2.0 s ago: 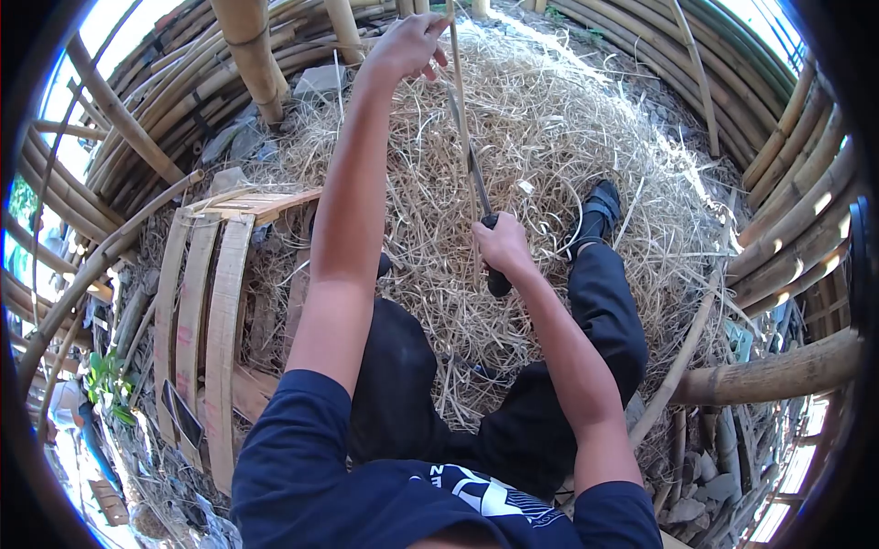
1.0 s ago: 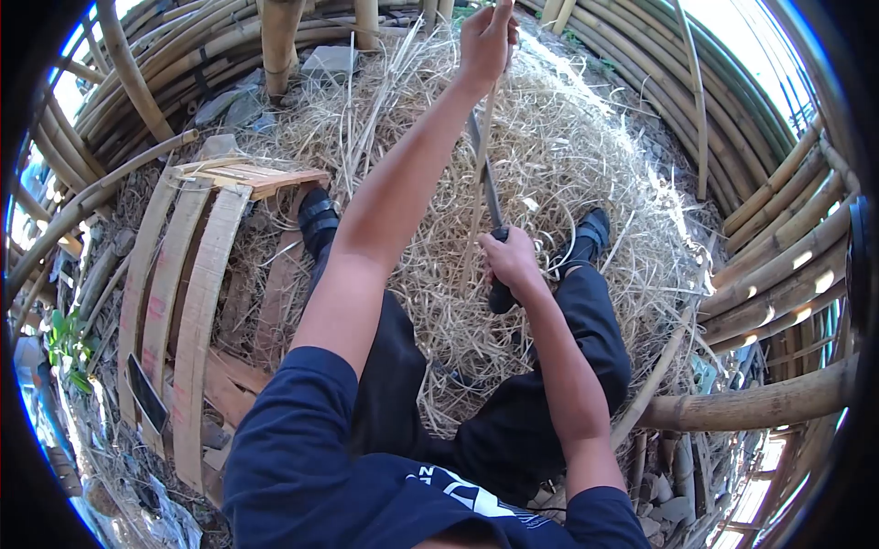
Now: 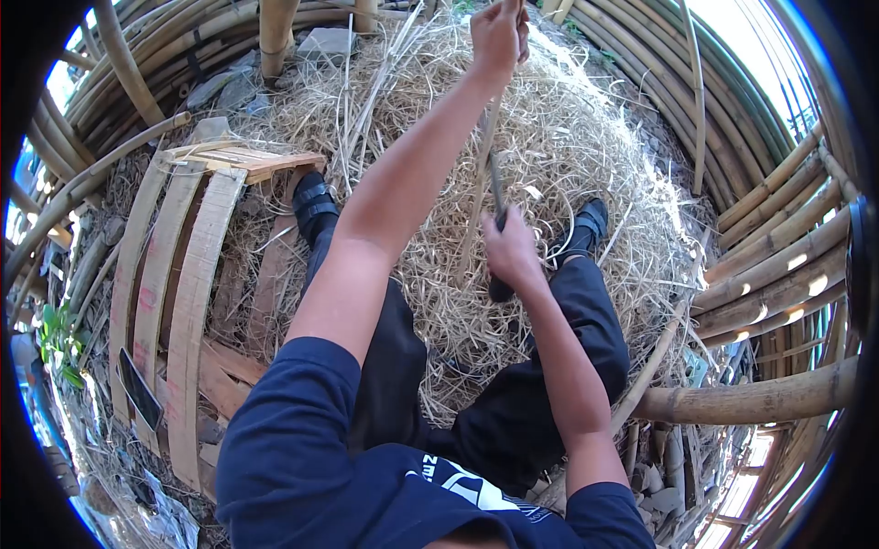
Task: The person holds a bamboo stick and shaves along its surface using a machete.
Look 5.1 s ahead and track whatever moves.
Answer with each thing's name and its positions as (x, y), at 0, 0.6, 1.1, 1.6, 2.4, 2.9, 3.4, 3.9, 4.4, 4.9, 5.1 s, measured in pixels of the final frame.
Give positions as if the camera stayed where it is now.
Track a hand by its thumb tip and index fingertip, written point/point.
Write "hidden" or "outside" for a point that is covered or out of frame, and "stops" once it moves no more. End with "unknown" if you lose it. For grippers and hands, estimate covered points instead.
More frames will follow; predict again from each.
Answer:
thin bamboo stick: (489, 132) (491, 127) (492, 139) (509, 133) (497, 129) (493, 130) (492, 113) (492, 110) (490, 117) (490, 120) (498, 114)
machete with black handle: (497, 199) (498, 213) (493, 230) (536, 196) (492, 250) (495, 240) (502, 229) (503, 238) (498, 249) (495, 252) (506, 229)
left hand: outside/(515, 22) outside outside (534, 6)/(547, 10) (518, 3)/(532, 11) (515, 3)/(529, 7) outside/(530, 2) outside/(525, 2) outside/(526, 1) outside/(530, 2) outside/(535, 5)
right hand: (486, 209)/(501, 220) (483, 230)/(491, 243) (491, 235)/(502, 246) (510, 219)/(513, 234) (485, 267)/(498, 278) (486, 258)/(493, 272) (494, 246)/(494, 262) (491, 255)/(494, 268) (489, 264)/(493, 278) (484, 268)/(487, 284) (492, 252)/(493, 270)

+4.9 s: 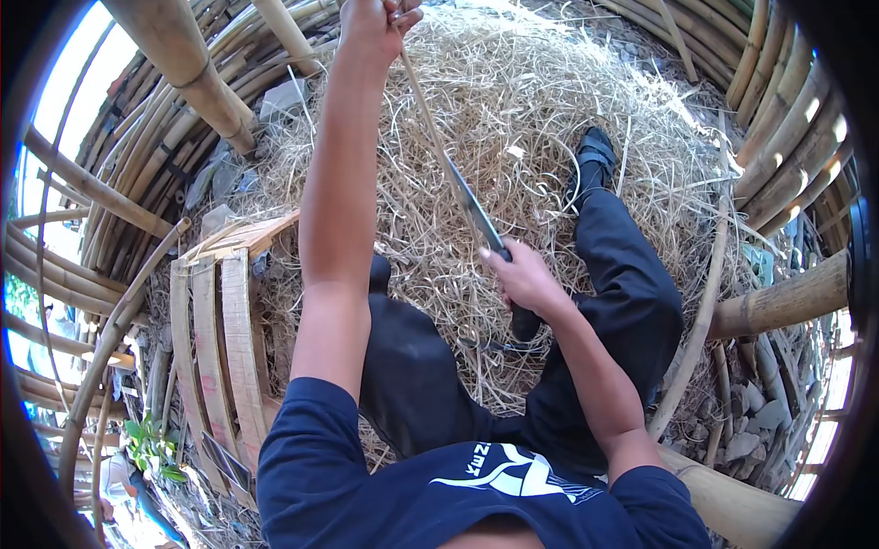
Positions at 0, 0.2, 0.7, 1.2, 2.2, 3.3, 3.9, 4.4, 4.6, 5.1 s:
machete with black handle: (488, 229) (481, 204) (480, 226) (478, 219) (468, 193) (473, 203) (478, 235) (479, 251) (473, 240) (474, 235)
left hand: outside outside outside outside outside outside outside/(375, 2) outside/(361, 1) stops
right hand: (481, 249)/(494, 262) (474, 232)/(487, 249) (475, 247)/(488, 257) (475, 244)/(494, 247) (462, 214)/(484, 217) (467, 230)/(484, 234) (464, 261)/(483, 254) (465, 274)/(483, 266) (462, 268)/(479, 260) (467, 263)/(484, 256)

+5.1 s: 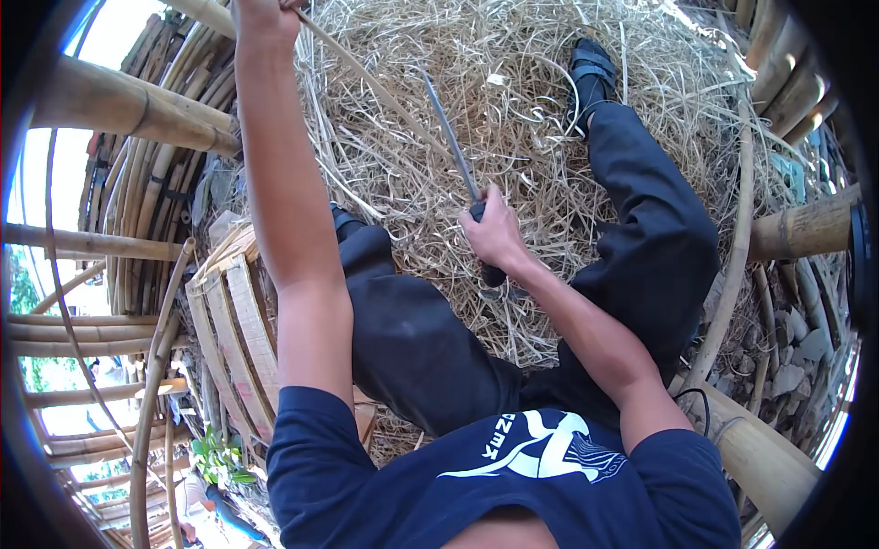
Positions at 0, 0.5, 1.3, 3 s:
machete with black handle: (468, 181) (482, 193) (482, 189) hidden
right hand: (466, 213)/(485, 201) (489, 232)/(500, 222) (494, 240)/(501, 223) unknown

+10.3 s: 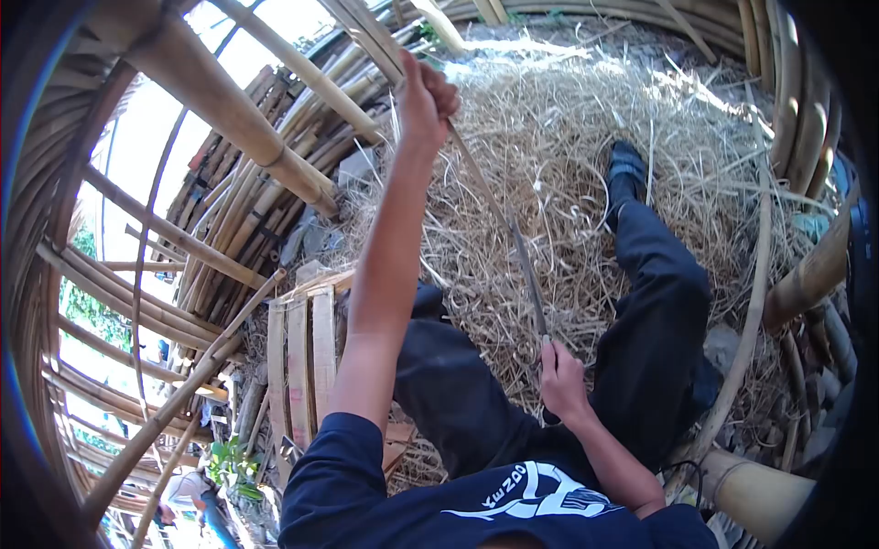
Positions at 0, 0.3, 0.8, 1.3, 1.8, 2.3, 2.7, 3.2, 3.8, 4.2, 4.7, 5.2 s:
thin bamboo stick: (464, 154) (500, 130) (446, 252) (439, 238) (425, 242) stops
machete with black handle: (537, 309) (551, 307) (552, 329) (536, 328) (518, 325) (511, 322) (524, 321) (524, 328) (534, 335) (537, 340) (545, 342) (551, 343)
left hand: (397, 50)/(423, 88) (465, 27)/(482, 68) (328, 157)/(367, 199) (321, 167)/(376, 184) (310, 171)/(366, 188) (314, 175)/(367, 193) (314, 171)/(362, 194) (309, 173)/(352, 194) (311, 176)/(354, 195) (321, 176)/(358, 197) (312, 173)/(358, 190) (311, 173)/(354, 191)
right hand: (548, 343)/(544, 356) (557, 343)/(549, 357) (565, 374)/(561, 385) (545, 353)/(549, 371) (530, 348)/(528, 346) (525, 342)/(526, 352) (537, 340)/(536, 352) (540, 350)/(538, 360) (547, 358)/(549, 370) (549, 361)/(552, 375) (554, 358)/(557, 372) (557, 359)/(561, 374)

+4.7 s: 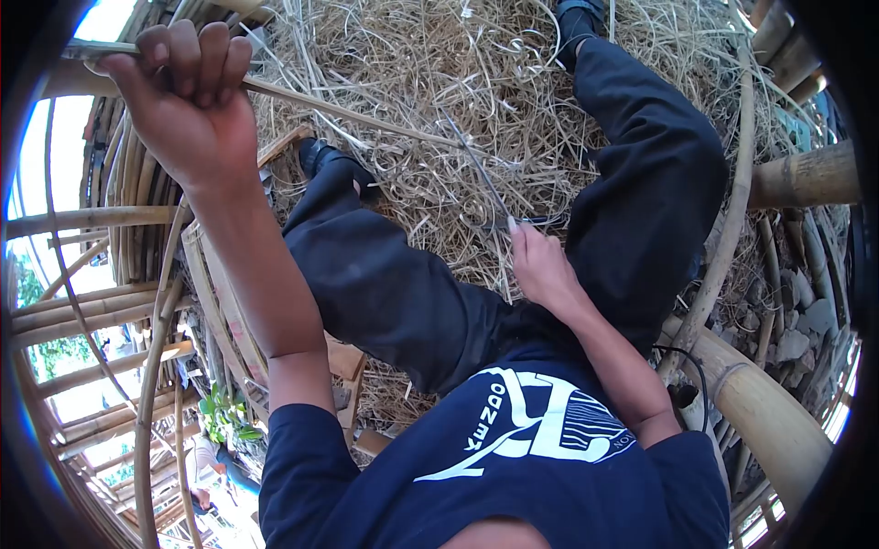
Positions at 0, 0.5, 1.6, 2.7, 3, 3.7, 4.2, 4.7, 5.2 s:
thin bamboo stick: (288, 96) (295, 98) (290, 99) (296, 99) (297, 95) (296, 96) (298, 98) (306, 96) (319, 138)
machete with black handle: (500, 203) (508, 204) (496, 207) (484, 198) (484, 189) (505, 200) (496, 206) (505, 208) (492, 208)
left hand: (91, 79)/(162, 62) (91, 81)/(159, 67) (96, 76)/(161, 70) (99, 71)/(164, 68) (91, 79)/(162, 58) (96, 74)/(157, 70) (92, 75)/(156, 71) (143, 38)/(166, 71) (105, 63)/(156, 47)

